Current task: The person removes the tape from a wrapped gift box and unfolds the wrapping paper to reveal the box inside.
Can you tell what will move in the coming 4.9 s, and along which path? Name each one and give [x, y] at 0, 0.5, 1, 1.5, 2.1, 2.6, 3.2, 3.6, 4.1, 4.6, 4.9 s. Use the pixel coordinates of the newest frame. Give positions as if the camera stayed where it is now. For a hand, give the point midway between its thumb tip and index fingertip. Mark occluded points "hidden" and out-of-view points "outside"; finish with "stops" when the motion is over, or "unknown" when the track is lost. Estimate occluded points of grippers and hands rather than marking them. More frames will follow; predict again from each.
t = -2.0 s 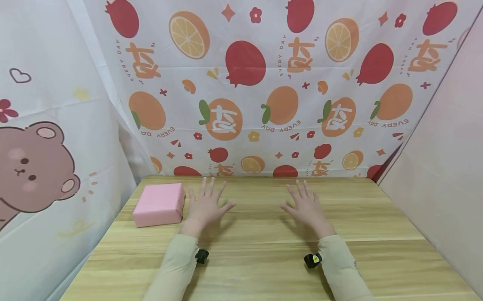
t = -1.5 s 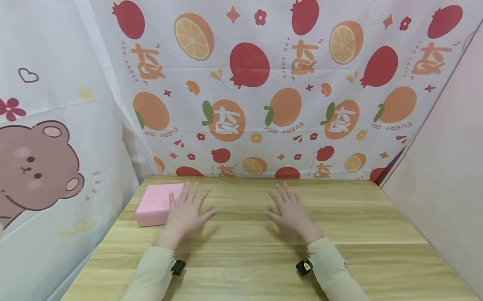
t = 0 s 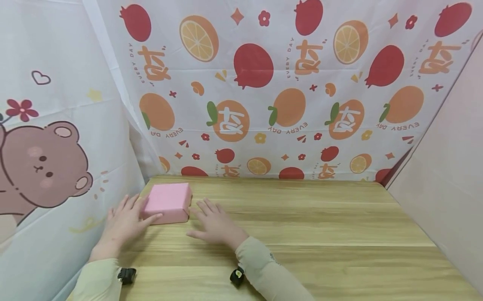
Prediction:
pink wrapping paper: [168, 202] [168, 203] [172, 203] [182, 203] [197, 205] [212, 208] [234, 208] [248, 208] [264, 209] [268, 209] [268, 209]
left hand: [139, 204] [137, 206] [143, 207] [153, 208] [169, 210] [185, 214] [207, 216] [222, 215] [238, 216] [240, 208] [235, 193]
right hand: [174, 222] [162, 222] [167, 222] [178, 223] unknown

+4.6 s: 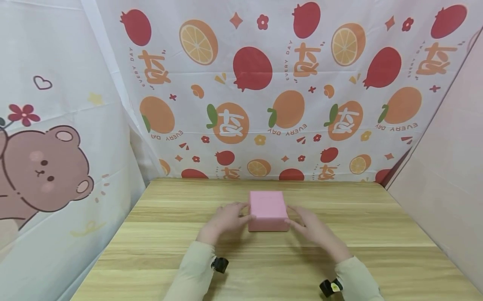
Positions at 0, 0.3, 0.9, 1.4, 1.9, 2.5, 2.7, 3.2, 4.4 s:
pink wrapping paper: [268, 210] [268, 210] [268, 209] [267, 206] [267, 201] [270, 195] [270, 197] [271, 201] [271, 209]
left hand: [240, 209] [236, 195] [236, 202] [237, 197] [236, 191] [239, 193] [241, 196] [241, 201] [241, 206]
right hand: [274, 213] [275, 195] [269, 201] [270, 198] [274, 193] [278, 194] [278, 193] [277, 200] [278, 205]

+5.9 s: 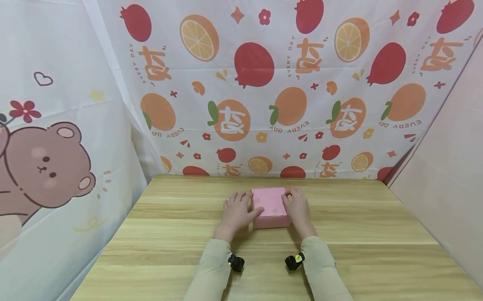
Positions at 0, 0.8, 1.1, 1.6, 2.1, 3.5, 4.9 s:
left hand: [245, 200] [246, 200] [246, 200] [245, 200] [247, 200] [249, 212] [252, 207]
right hand: [271, 196] [281, 195] [284, 197] [288, 200] [294, 199] [282, 195] [274, 198]

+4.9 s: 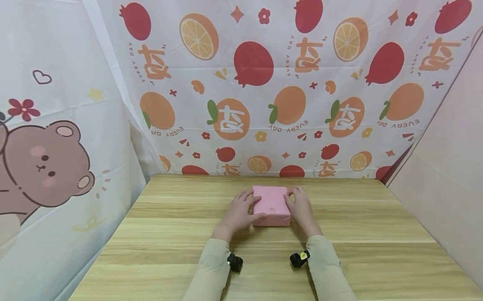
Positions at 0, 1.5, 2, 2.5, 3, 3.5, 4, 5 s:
left hand: [251, 206] [250, 206] [247, 205] [248, 208] [251, 211] [259, 215] [254, 211] [250, 210]

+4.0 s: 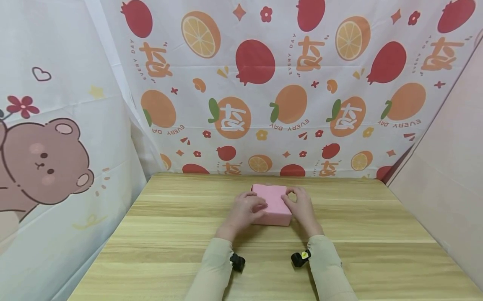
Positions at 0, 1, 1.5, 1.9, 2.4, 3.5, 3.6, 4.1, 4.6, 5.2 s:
pink wrapping paper: [272, 205] [271, 204] [272, 205] [273, 205] [272, 205] [270, 205] [270, 205] [271, 204] [271, 204] [272, 216]
left hand: [254, 210] [251, 208] [251, 209] [251, 208] [248, 201] [247, 188] [247, 187] [249, 185] [248, 185] [247, 213]
right hand: [271, 195] [279, 196] [286, 197] [290, 195] [288, 194] [267, 185] [267, 185] [268, 184] [271, 183] [280, 210]

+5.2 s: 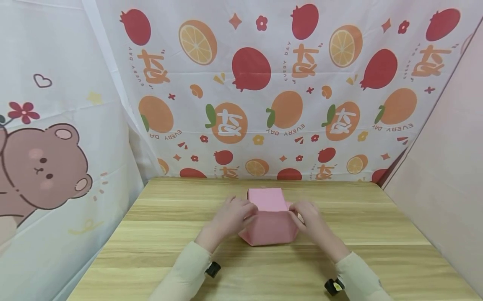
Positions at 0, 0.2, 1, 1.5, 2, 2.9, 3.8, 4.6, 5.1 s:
pink wrapping paper: [269, 219] [270, 229] [269, 244] [268, 243] [268, 243] [268, 244] [270, 240] [270, 235] [270, 236]
left hand: [244, 216] [244, 229] [238, 277] [246, 270] [237, 269] [236, 259] [231, 214] [236, 181] [235, 192]
right hand: [277, 214] [283, 225] [268, 267] [259, 266] [272, 263] [278, 250] [277, 213] [272, 185] [271, 191]

